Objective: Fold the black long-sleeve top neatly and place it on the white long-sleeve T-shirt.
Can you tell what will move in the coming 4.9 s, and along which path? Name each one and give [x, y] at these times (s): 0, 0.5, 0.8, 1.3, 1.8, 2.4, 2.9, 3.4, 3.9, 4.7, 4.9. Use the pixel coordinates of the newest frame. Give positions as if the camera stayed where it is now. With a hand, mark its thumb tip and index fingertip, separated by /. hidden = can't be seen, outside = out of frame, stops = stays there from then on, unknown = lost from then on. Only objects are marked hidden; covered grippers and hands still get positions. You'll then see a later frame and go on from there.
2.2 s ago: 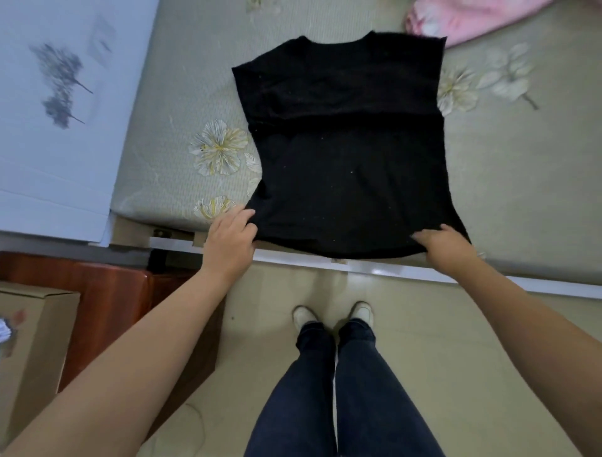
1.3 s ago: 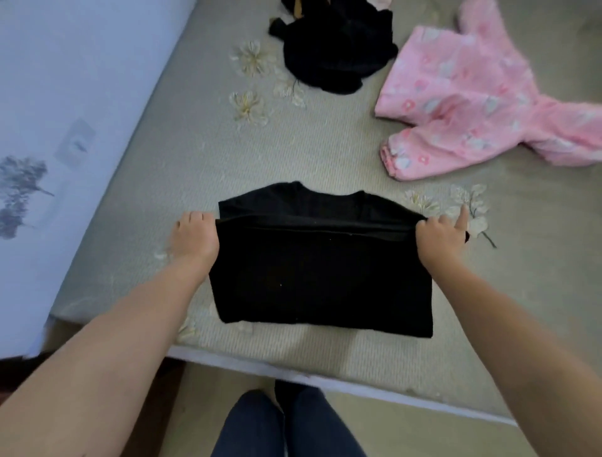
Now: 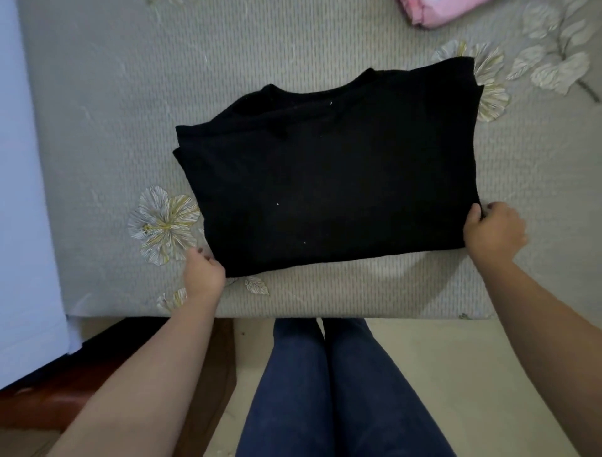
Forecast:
plain black long-sleeve top: [334, 172] [331, 177] [348, 196] [335, 196] [280, 182] [288, 179] [403, 239] outside hidden hidden hidden
left hand: [208, 260]/[200, 252] [308, 204]/[306, 178] [439, 144]/[485, 118] [415, 113]/[425, 110] [177, 165]/[202, 156] [207, 193]/[237, 177] [381, 228]/[397, 214] unknown
right hand: [479, 206]/[492, 214] [448, 194]/[450, 204] [463, 219]/[455, 227] [433, 237]/[436, 232] [219, 295]/[221, 280] [228, 245]/[252, 218] [455, 345]/[463, 306] unknown

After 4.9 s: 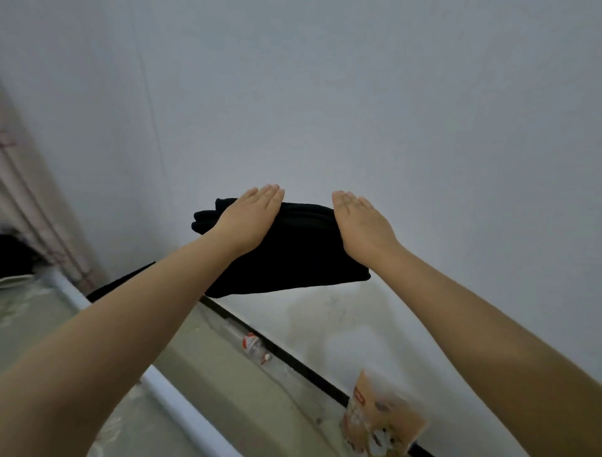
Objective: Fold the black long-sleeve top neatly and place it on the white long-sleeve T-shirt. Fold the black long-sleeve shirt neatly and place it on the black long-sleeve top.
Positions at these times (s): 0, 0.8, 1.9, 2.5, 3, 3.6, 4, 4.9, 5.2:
plain black long-sleeve top: [296, 247] [133, 209] outside outside stops
left hand: [263, 210]/[282, 179] [126, 148]/[126, 127] outside outside outside [220, 274]/[236, 281] [346, 323]/[379, 326] unknown
right hand: [348, 219]/[335, 184] [181, 145]/[165, 127] outside outside outside [195, 279]/[191, 293] [328, 342]/[349, 365] unknown

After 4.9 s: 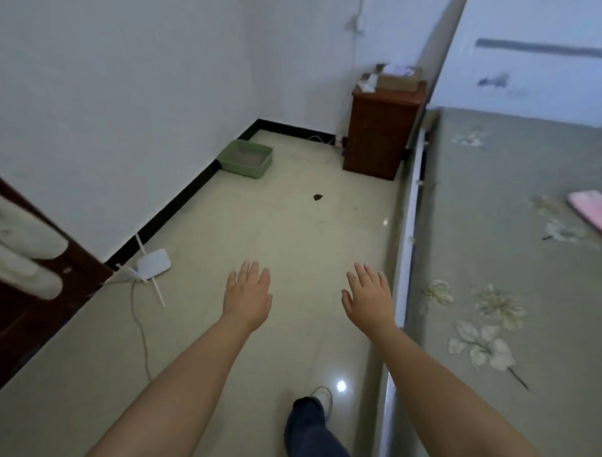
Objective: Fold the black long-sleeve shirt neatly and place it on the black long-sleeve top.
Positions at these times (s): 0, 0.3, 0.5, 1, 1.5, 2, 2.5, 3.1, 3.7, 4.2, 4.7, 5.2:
black polo shirt with orange placket: outside outside outside outside outside outside outside outside [590, 167] [511, 163] [497, 164] [489, 162]
left hand: [271, 288]/[265, 261] [331, 185]/[329, 167] [367, 142]/[367, 126] [459, 59]/[468, 47] [530, 60]/[540, 53] [560, 127]/[572, 126] [562, 159]/[569, 160] [560, 160]/[559, 164] [550, 159]/[561, 159] [495, 159]/[510, 161] [469, 147]/[466, 147] [491, 150]/[492, 154]
right hand: [344, 288]/[349, 268] [380, 216]/[388, 198] [396, 178]/[403, 162] [473, 80]/[485, 70] [559, 77]/[574, 77] [587, 136]/[600, 143] [592, 173]/outside outside [524, 172]/[528, 171] [459, 161]/[464, 155] [483, 163]/[481, 168] [520, 171]/[530, 180]

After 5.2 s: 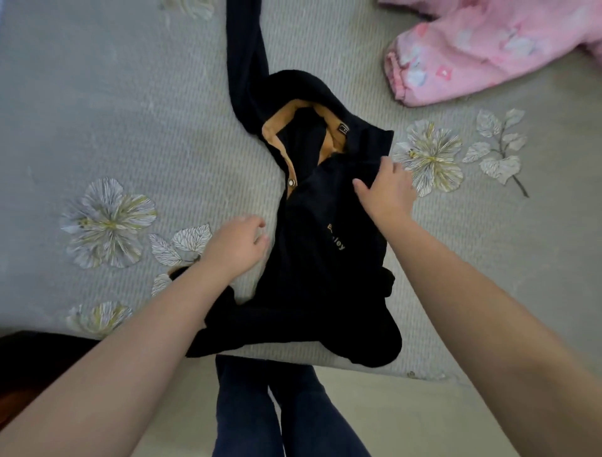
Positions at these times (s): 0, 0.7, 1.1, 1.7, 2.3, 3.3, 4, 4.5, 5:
black polo shirt with orange placket: [320, 245] [361, 261] [366, 268] [585, 80] hidden hidden [210, 158] [240, 198] [250, 198]
left hand: [264, 228]/[261, 217] [383, 162]/[385, 162] [424, 179]/[414, 174] outside unknown
right hand: [356, 180]/[380, 165] [480, 288]/[484, 296] [484, 280]/[475, 285] outside unknown

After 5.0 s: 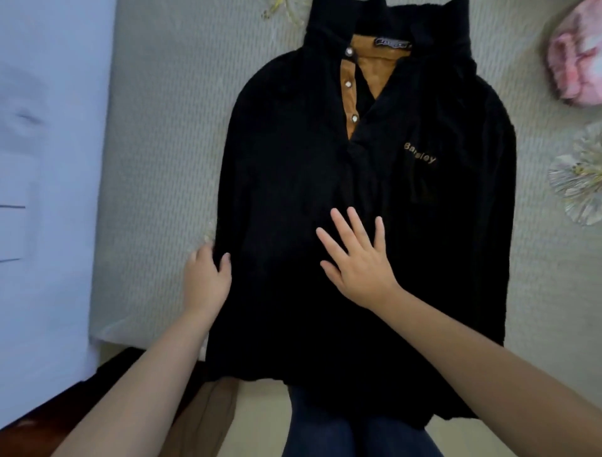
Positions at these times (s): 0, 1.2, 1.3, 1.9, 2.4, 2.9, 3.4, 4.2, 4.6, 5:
black polo shirt with orange placket: [362, 226] [322, 258] [331, 255] [356, 241] [365, 237] [354, 220] [355, 234] [334, 203] [381, 244] [344, 229]
left hand: [221, 252]/[214, 248] [164, 171]/[162, 152] [250, 139]/[255, 114] [254, 176]/[253, 137] [270, 104]/[273, 119] [208, 101]/[212, 93] [276, 178]/[277, 142] [420, 272]/[427, 234] [356, 203]/[336, 164] [193, 228]/[168, 204]
right hand: [325, 266]/[325, 235] [330, 257]/[328, 224] [363, 254]/[366, 223] [445, 255]/[481, 229] [527, 223]/[523, 213] [491, 138]/[493, 145] [488, 179]/[508, 166] outside [591, 210]/outside [345, 184]/[334, 176]

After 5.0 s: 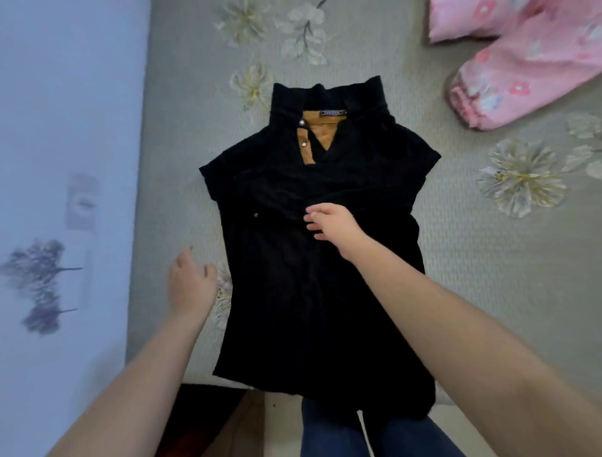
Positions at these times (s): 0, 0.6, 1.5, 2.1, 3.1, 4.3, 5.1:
black polo shirt with orange placket: [320, 250] [323, 250] [318, 241] [318, 233] [319, 239] [326, 235] [316, 266]
left hand: [204, 265]/[184, 250] [233, 198]/[237, 204] [236, 177]/[234, 182] [229, 179]/[229, 190] [209, 174]/[213, 184] [271, 266]/[254, 241] [230, 378]/[217, 355]
right hand: [311, 215]/[304, 211] [397, 221]/[391, 216] [406, 172]/[406, 163] [367, 185]/[372, 167] [405, 157]/[402, 158] [390, 251]/[396, 219] [453, 411]/[456, 393]

